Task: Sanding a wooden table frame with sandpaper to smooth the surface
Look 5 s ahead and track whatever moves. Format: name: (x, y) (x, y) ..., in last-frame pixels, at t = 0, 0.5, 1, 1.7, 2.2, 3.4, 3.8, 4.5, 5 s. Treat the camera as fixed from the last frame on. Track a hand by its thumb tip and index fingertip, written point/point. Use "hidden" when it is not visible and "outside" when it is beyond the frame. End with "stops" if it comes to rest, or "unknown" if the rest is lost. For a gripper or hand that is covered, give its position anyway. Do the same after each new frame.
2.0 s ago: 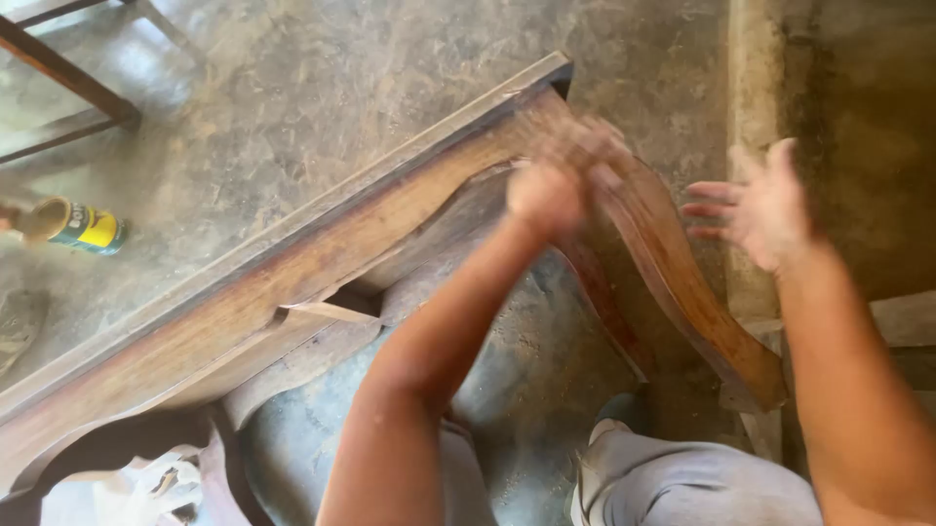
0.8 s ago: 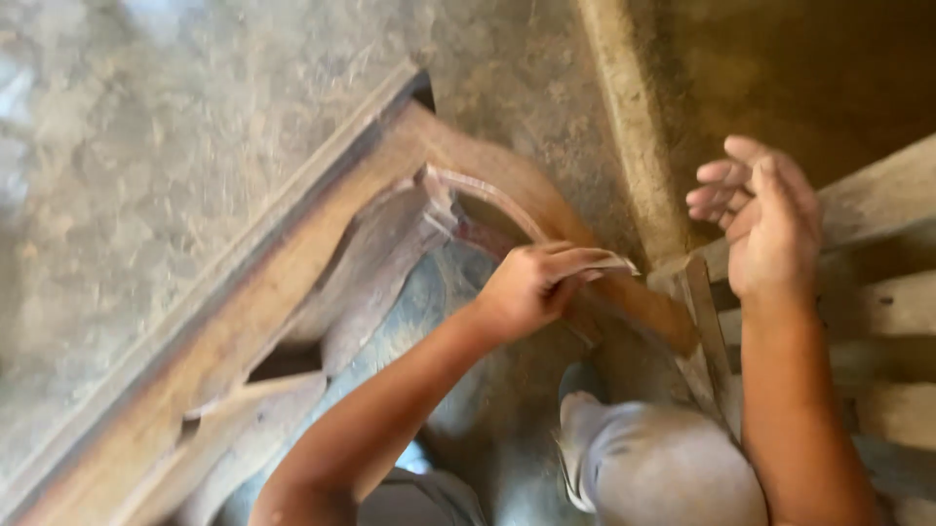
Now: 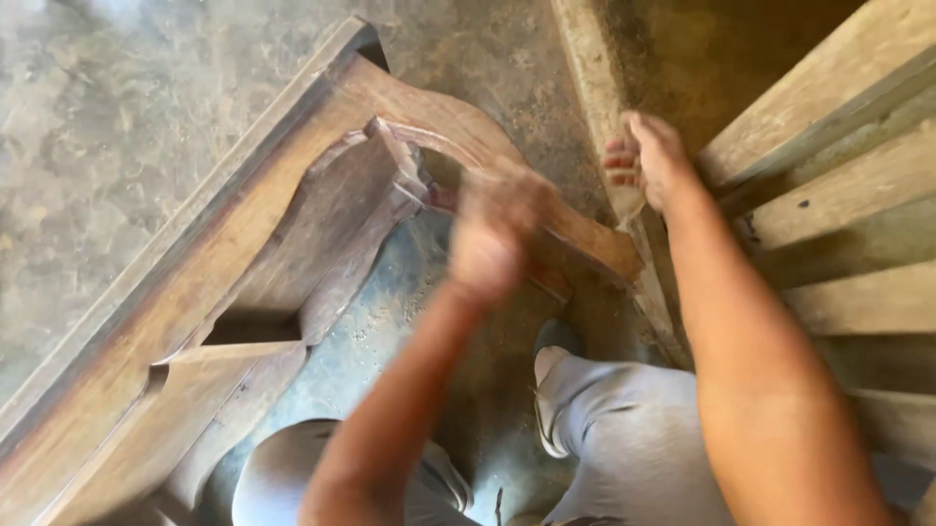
folded piece of sandpaper: (509, 178) (623, 281) (546, 203) (503, 159) (518, 185) (433, 121) (422, 106) (408, 105) (553, 180)
left hand: (528, 217)/(540, 179) (643, 321)/(670, 293) (577, 250)/(592, 214) (508, 185)/(541, 148) (531, 215)/(555, 171) (452, 144)/(457, 98) (421, 136)/(443, 81) (409, 134)/(422, 90) (563, 232)/(591, 176)
right hand: (638, 109)/(628, 110) (678, 66)/(654, 53) (761, 4)/(737, 0) (845, 14)/outside (853, 24)/outside (528, 221)/(566, 182) (529, 224)/(567, 183) (530, 222)/(567, 179) (646, 57)/(668, 18)

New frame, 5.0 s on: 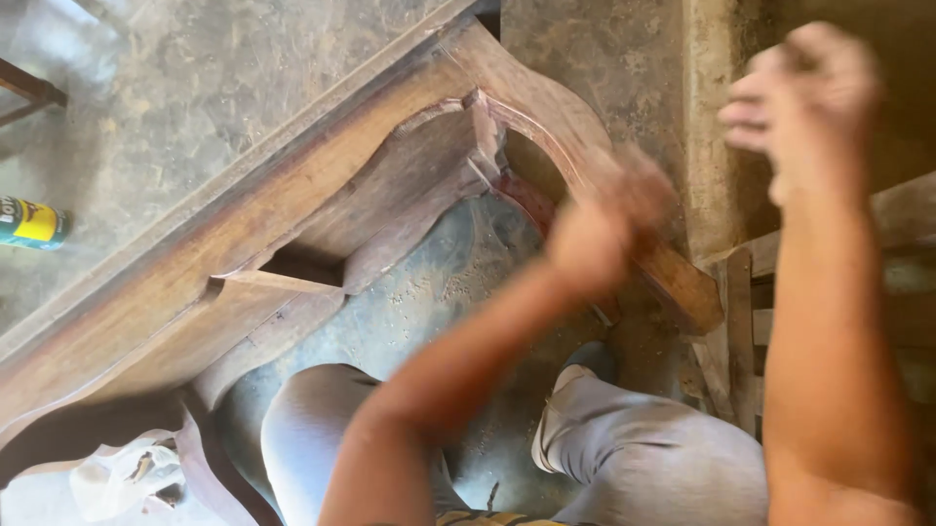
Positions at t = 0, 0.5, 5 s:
folded piece of sandpaper: (622, 183) (612, 200) (617, 179)
left hand: (619, 237)/(662, 187) (628, 253)/(659, 209) (611, 197)/(660, 155)
right hand: (762, 73)/(795, 39) (934, 39)/(884, 50) unknown

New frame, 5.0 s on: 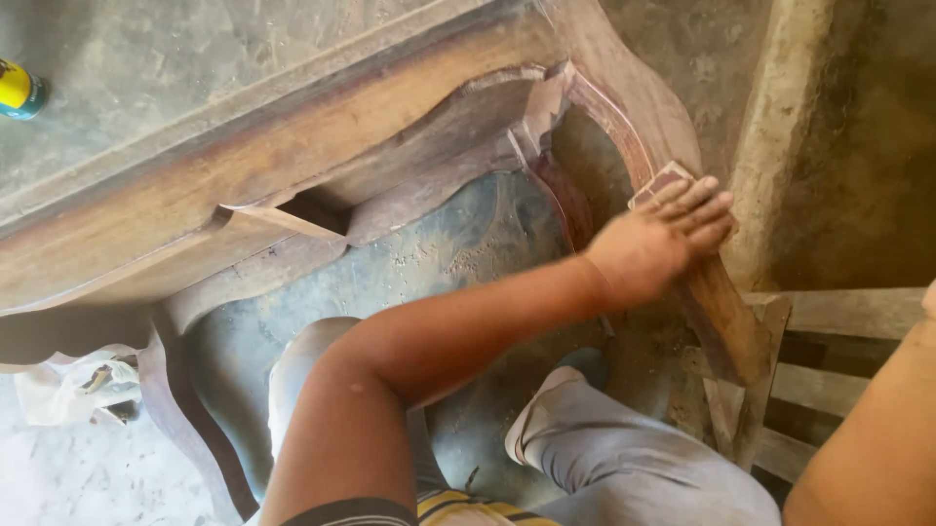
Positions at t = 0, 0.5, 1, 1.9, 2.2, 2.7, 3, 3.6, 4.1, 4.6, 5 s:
folded piece of sandpaper: (673, 190) (716, 307) (723, 303) (719, 293) (733, 323) (697, 312) (651, 218) (684, 216) (596, 49) (575, 10) (607, 50)
left hand: (660, 208)/(729, 175) (697, 321)/(752, 302) (712, 332)/(762, 313) (747, 332)/(758, 320) (753, 364)/(763, 354) (676, 293)/(732, 308) (639, 231)/(695, 224) (668, 252)/(722, 223) (618, 113)/(642, 73) (591, 55)/(624, 16) (574, 78)/(616, 21)

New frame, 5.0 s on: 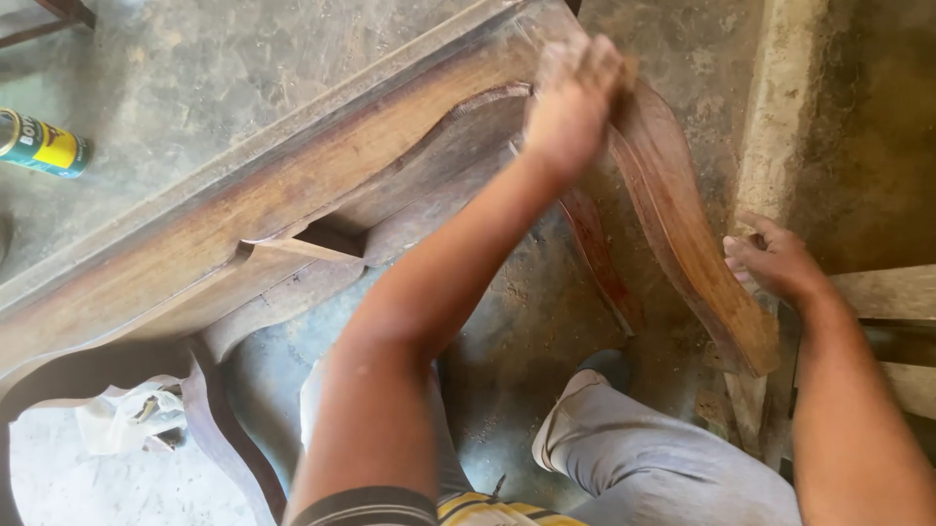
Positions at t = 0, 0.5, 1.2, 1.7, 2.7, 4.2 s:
folded piece of sandpaper: (592, 69) (552, 36) (653, 136) (565, 49) (608, 50) (636, 149)
left hand: (562, 98)/(599, 41) (538, 79)/(594, 35) (643, 173)/(673, 131) (611, 92)/(628, 63) (630, 98)/(654, 51) (659, 207)/(685, 159)
right hand: (730, 248)/(737, 220) (729, 253)/(736, 225) (733, 261)/(744, 220) (738, 258)/(750, 223) (898, 147)/(820, 129) (704, 198)/(684, 213)

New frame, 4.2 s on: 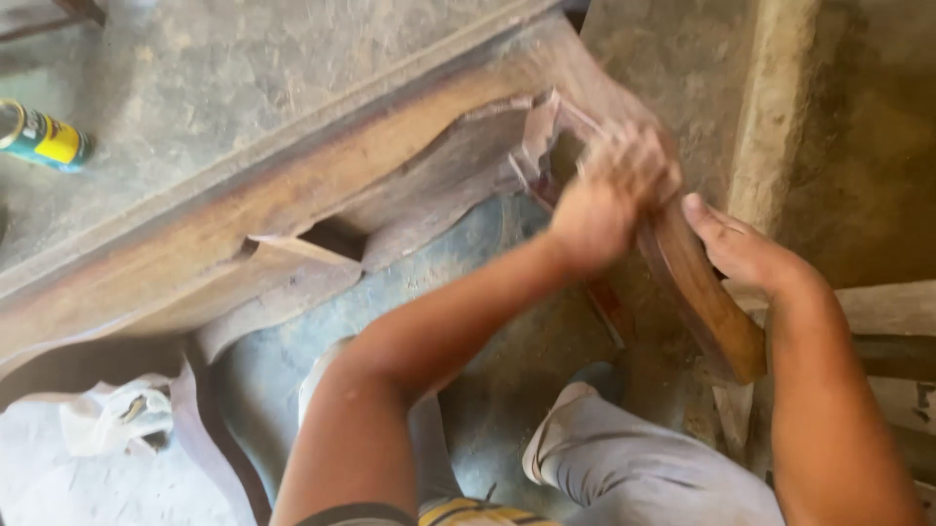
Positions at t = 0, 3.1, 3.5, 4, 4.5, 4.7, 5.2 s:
folded piece of sandpaper: (629, 153) (557, 47) (582, 38) (284, 190) (491, 70) (253, 191) (586, 30)
left hand: (651, 211)/(677, 165) (572, 81)/(574, 40) (572, 62)/(596, 32) (301, 211)/(322, 182) (494, 102)/(529, 80) (271, 217)/(306, 177) (578, 51)/(600, 18)

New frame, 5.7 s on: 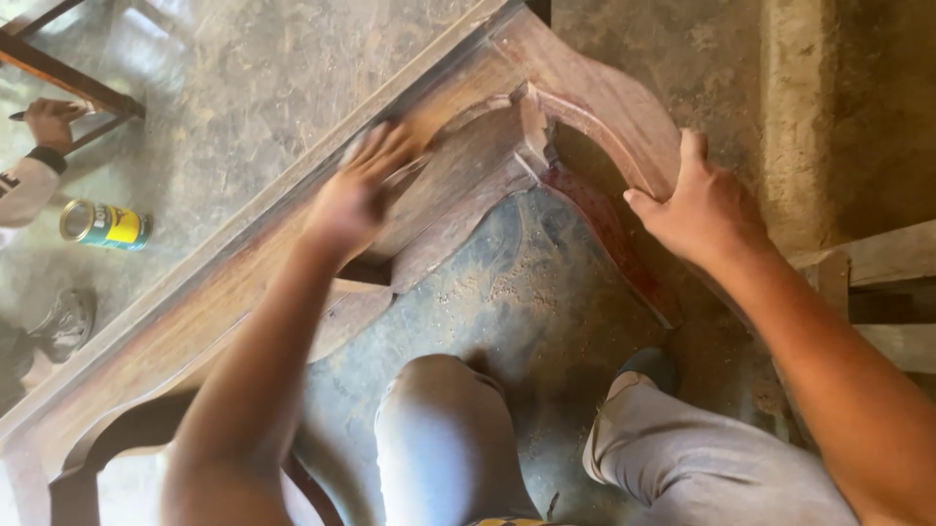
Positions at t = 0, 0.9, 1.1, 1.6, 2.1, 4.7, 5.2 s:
folded piece of sandpaper: (380, 153) (488, 64) (548, 25) (393, 145) (361, 176) (113, 457) (349, 177)
left hand: (391, 172)/(416, 140) (497, 93)/(518, 56) (543, 56)/(567, 20) (417, 166)/(434, 129) (367, 202)/(404, 163) (147, 458)/(120, 436) (412, 178)/(381, 154)

